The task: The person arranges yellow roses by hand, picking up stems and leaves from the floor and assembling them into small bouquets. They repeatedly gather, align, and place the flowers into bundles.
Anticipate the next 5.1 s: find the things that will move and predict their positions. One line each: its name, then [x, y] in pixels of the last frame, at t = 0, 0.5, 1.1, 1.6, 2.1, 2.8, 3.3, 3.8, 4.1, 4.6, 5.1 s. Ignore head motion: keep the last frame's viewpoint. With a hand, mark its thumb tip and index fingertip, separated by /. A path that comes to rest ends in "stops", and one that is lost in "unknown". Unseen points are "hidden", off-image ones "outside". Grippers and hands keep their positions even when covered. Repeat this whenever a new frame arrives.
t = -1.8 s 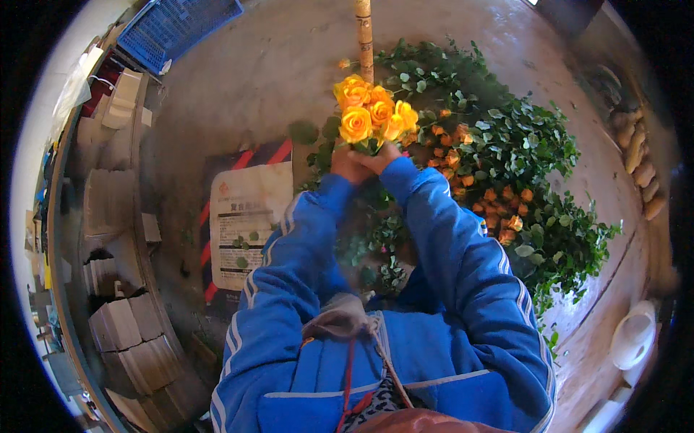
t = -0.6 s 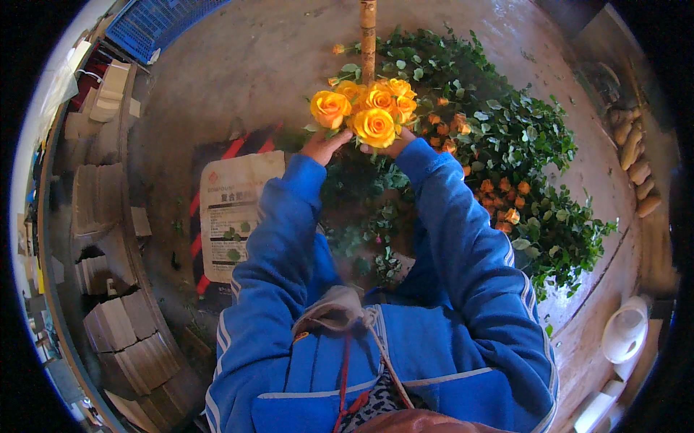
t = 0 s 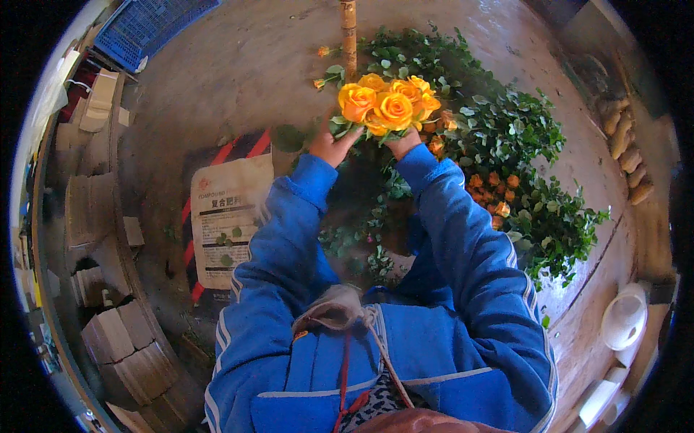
bouquet of yellow roses: [390, 106] [370, 111] [408, 95] [557, 130] [573, 145] [473, 186] [486, 163] [331, 123] [337, 112] [312, 111] [304, 109]
single yellow rose: hidden [334, 104] [295, 98] [297, 94] [293, 90] [307, 34] [474, 108] hidden hidden hidden hidden
left hand: [358, 129]/[349, 113] [354, 130]/[344, 113] [329, 121]/[318, 116] [337, 111]/[324, 112] [328, 116]/[315, 112] [374, 79]/[376, 71] [437, 156]/[445, 123] [336, 143]/[327, 122] [347, 137]/[334, 116] [330, 131]/[316, 110] [316, 122]/[309, 110]
right hand: [372, 134]/[374, 113] [358, 148]/[368, 109] [387, 127]/[407, 98] [522, 130]/[539, 125] [534, 141]/[550, 137] [444, 193]/[451, 171] [447, 174]/[459, 155] [342, 151]/[351, 108] [346, 140]/[351, 111] [382, 109]/[385, 103] [387, 104]/[390, 102]

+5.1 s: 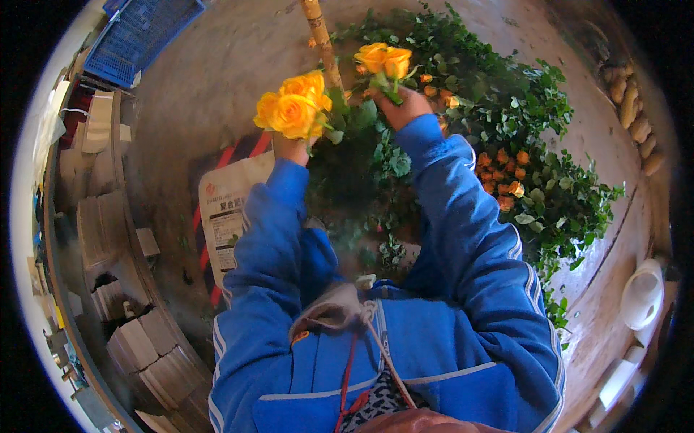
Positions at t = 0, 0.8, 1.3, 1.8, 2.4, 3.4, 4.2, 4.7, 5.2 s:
bouquet of yellow roses: [295, 107] [282, 106] [312, 105] [294, 120] [307, 142] [150, 199] [178, 168] [196, 160] [227, 129]
single yellow rose: hidden hidden hidden hidden [347, 70] [552, 84] [342, 63] [369, 40] hidden
left hand: [308, 119]/[300, 107] [299, 126]/[288, 111] [327, 148]/[317, 126] [321, 135]/[309, 108] [337, 170]/[322, 127] [175, 186]/[184, 176] [210, 170]/[203, 160] [227, 166]/[219, 151] [267, 145]/[259, 124]
right hand: [374, 93]/[380, 90] [363, 157]/[358, 133] [366, 138]/[359, 128] [384, 109]/[390, 90] [332, 154]/[351, 105] [512, 87]/[525, 89] [344, 93]/[352, 88] [386, 84]/[390, 69] [428, 108]/[434, 65]

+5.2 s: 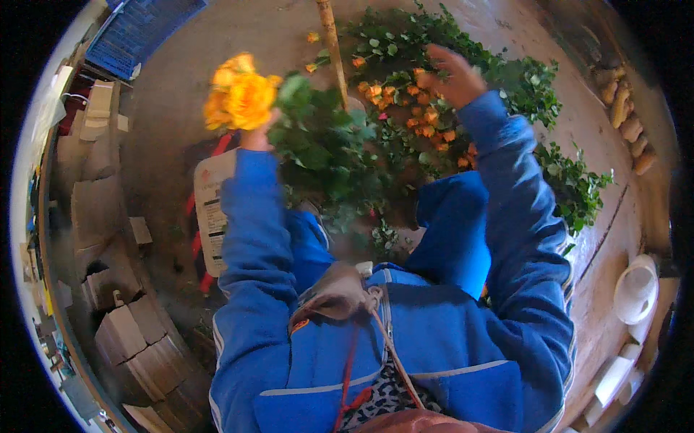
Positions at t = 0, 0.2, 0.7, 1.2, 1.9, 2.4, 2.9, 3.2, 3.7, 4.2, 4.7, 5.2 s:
bouquet of yellow roses: [241, 95] [314, 94] [344, 105] [342, 91] [334, 93] [331, 95] [328, 95] [322, 92] [294, 81] [324, 85] [354, 86] [368, 88]
left hand: [276, 112]/[269, 94] [324, 102]/[322, 79] [345, 129]/[336, 104] [338, 116]/[327, 99] [341, 119]/[331, 94] [335, 125]/[327, 103] [337, 118]/[330, 94] [344, 118]/[335, 89] [322, 104]/[304, 83] [351, 112]/[336, 87] [334, 105]/[322, 83] [335, 107]/[320, 85]
right hand: [422, 81]/[427, 47] [351, 130]/[350, 78] [359, 109]/[352, 95] [345, 111]/[355, 90] [342, 113]/[342, 92] [341, 109]/[344, 94] [343, 96]/[343, 79] [346, 101]/[342, 88] [349, 92]/[346, 84] [333, 129]/[322, 103] [345, 112]/[341, 89] [357, 109]/[353, 80]

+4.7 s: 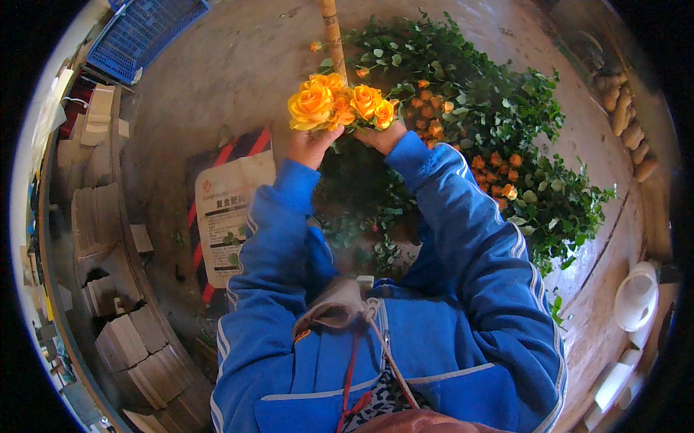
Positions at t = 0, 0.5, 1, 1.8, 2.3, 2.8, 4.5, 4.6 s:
bouquet of yellow roses: [361, 107] [376, 111] [555, 108] [518, 91] [501, 89] [413, 102] [400, 99] [400, 99]
pair of yellow roses: [312, 103] [317, 110] [192, 139] [330, 90] [327, 89] [362, 106] [331, 95] [331, 95]
left hand: [341, 129]/[328, 104] [341, 131]/[325, 106] [211, 127]/[215, 124] [349, 110]/[338, 97] [349, 105]/[348, 93] [383, 134]/[379, 118] [352, 117]/[349, 98] [351, 117]/[349, 98]
right hand: [352, 135]/[348, 110] [364, 132]/[361, 102] [530, 101]/[527, 98] [492, 93]/[498, 82] [474, 96]/[477, 83] [390, 119]/[396, 97] stops

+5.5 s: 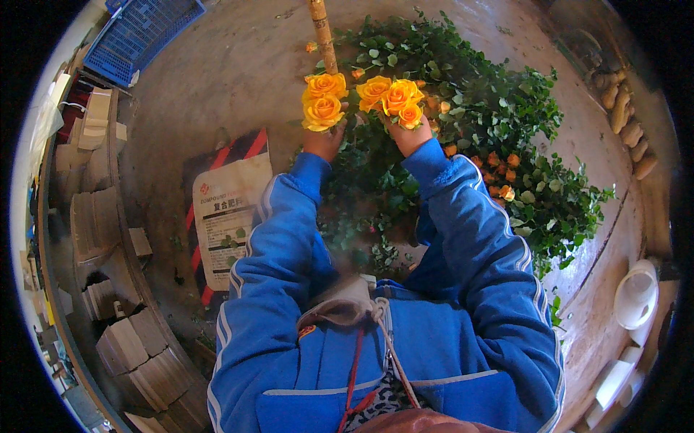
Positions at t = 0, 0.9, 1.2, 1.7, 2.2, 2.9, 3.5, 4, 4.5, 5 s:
bouquet of yellow roses: [393, 101] [423, 84] [609, 151] hidden hidden [594, 191] [445, 78] [394, 101] [367, 163] [333, 122]
pair of yellow roses: [324, 102] [312, 102] [307, 102] [402, 23] [551, 98] [536, 143] [522, 174] stops
left hand: [344, 123]/[345, 106] [341, 124]/[341, 107] [337, 126]/[338, 108] [441, 66]/[442, 47] [580, 127]/[570, 117] [575, 229]/[587, 191] [462, 118]/[458, 86] [376, 129]/[377, 106] [387, 191]/[381, 158] [359, 142]/[352, 129]
right hand: [380, 117]/[384, 99] [407, 103]/[419, 83] [584, 132]/[594, 125] unknown

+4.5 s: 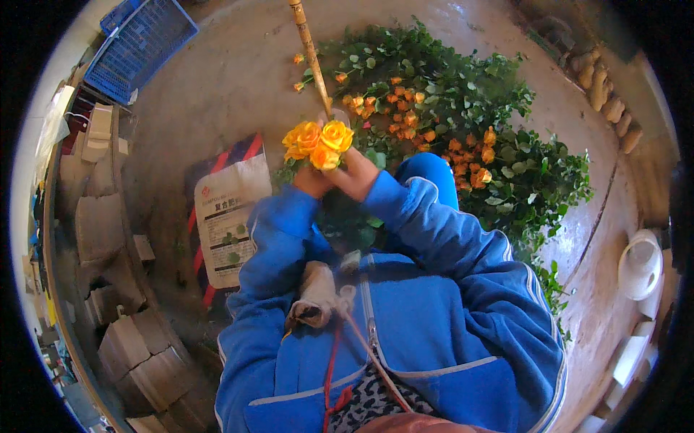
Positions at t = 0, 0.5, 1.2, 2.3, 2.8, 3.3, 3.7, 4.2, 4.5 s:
bouquet of yellow roses: [319, 142] [289, 115] [308, 103] [257, 109] [255, 109] [255, 109] [255, 110] [263, 108] [261, 108]
left hand: [344, 168]/[335, 138] [315, 130]/[308, 119] [324, 110]/[312, 103] [285, 113]/[283, 108] [285, 112]/[280, 106] [283, 114]/[278, 108] [283, 114]/[278, 109] stops
right hand: [324, 169]/[324, 145] [414, 174]/[418, 150] [423, 187]/[428, 164] [427, 215]/[451, 183] [429, 216]/[455, 186] unknown

